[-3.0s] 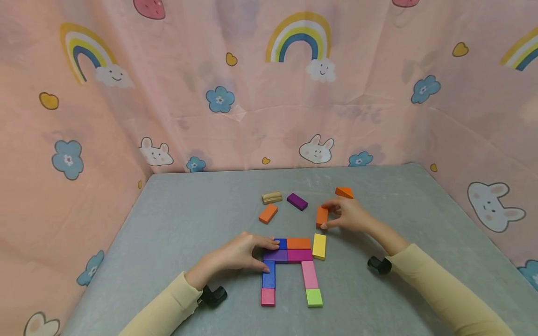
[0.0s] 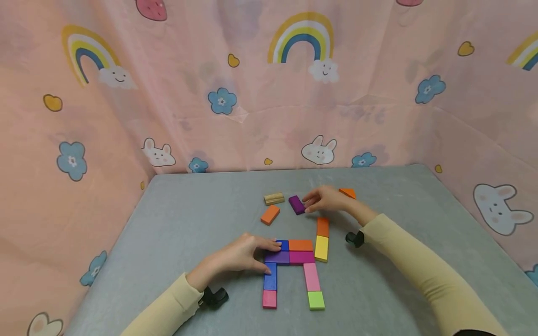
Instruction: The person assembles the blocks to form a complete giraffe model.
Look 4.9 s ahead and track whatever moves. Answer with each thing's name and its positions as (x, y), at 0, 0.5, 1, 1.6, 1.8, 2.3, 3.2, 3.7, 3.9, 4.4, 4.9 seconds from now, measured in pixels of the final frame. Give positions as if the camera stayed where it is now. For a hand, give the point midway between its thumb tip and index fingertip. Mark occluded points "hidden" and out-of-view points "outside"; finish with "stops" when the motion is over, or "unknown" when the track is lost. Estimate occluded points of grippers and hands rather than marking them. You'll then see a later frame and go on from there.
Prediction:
dark purple rectangular block: (297, 204) (296, 205) (297, 204) (320, 206) (323, 206) stops
right hand: (311, 205) (303, 202) (304, 203) (326, 204) (329, 206) (330, 207) (330, 207) (330, 205) (325, 198) (293, 203) (281, 208)

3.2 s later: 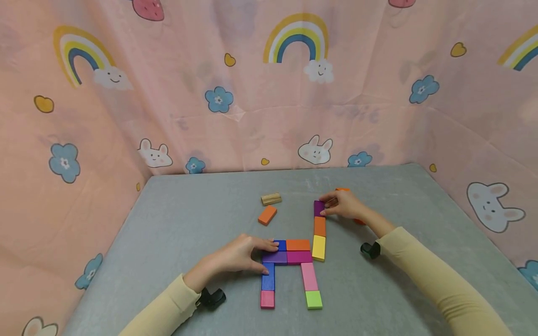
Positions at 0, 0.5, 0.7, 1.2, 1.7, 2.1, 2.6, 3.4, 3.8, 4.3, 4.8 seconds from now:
orange rectangular block: (267, 215) (267, 215) (267, 215) (267, 215) (266, 215) (266, 216) (275, 219) (275, 219) (282, 205) (314, 195) (319, 192)
right hand: (327, 206) (326, 205) (321, 197) (289, 202) (278, 208) (277, 210) (283, 212) (283, 219) (290, 204) (321, 192) (326, 189)

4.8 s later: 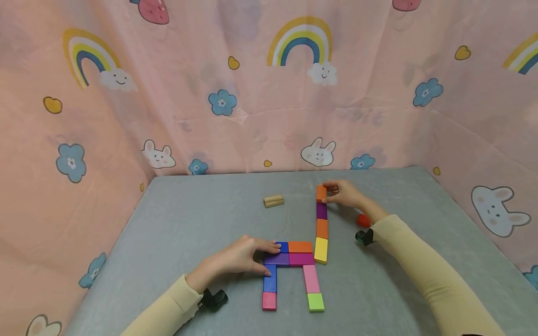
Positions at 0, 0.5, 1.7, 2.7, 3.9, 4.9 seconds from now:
small red square block: (363, 220) (363, 220) (363, 220) (364, 220) (339, 194) (322, 183)
right hand: (329, 192) (329, 193) (334, 192) (372, 219) (347, 194) (330, 182)

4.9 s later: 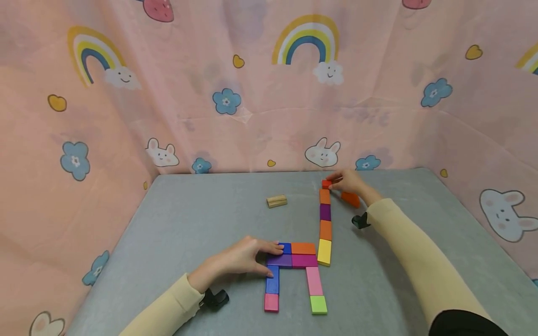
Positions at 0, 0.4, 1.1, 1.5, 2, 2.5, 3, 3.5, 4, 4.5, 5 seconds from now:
orange triangular block: (351, 199) (351, 199) (351, 199) (351, 199) (351, 199) (350, 197) (350, 197) (350, 194) (349, 186) (344, 185) (340, 186)
right hand: (335, 183) (335, 184) (334, 184) (341, 178) (363, 193) (362, 199) (363, 199) (363, 194) (361, 186) (355, 184) (352, 185)

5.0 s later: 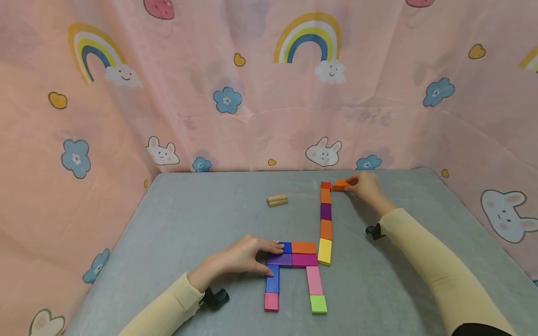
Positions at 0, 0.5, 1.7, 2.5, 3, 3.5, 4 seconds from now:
left hand: (287, 261) (287, 262) (287, 261) (287, 261) (284, 211) (283, 201) (282, 201)
right hand: (352, 185) (352, 186) (349, 192) (334, 234) stops

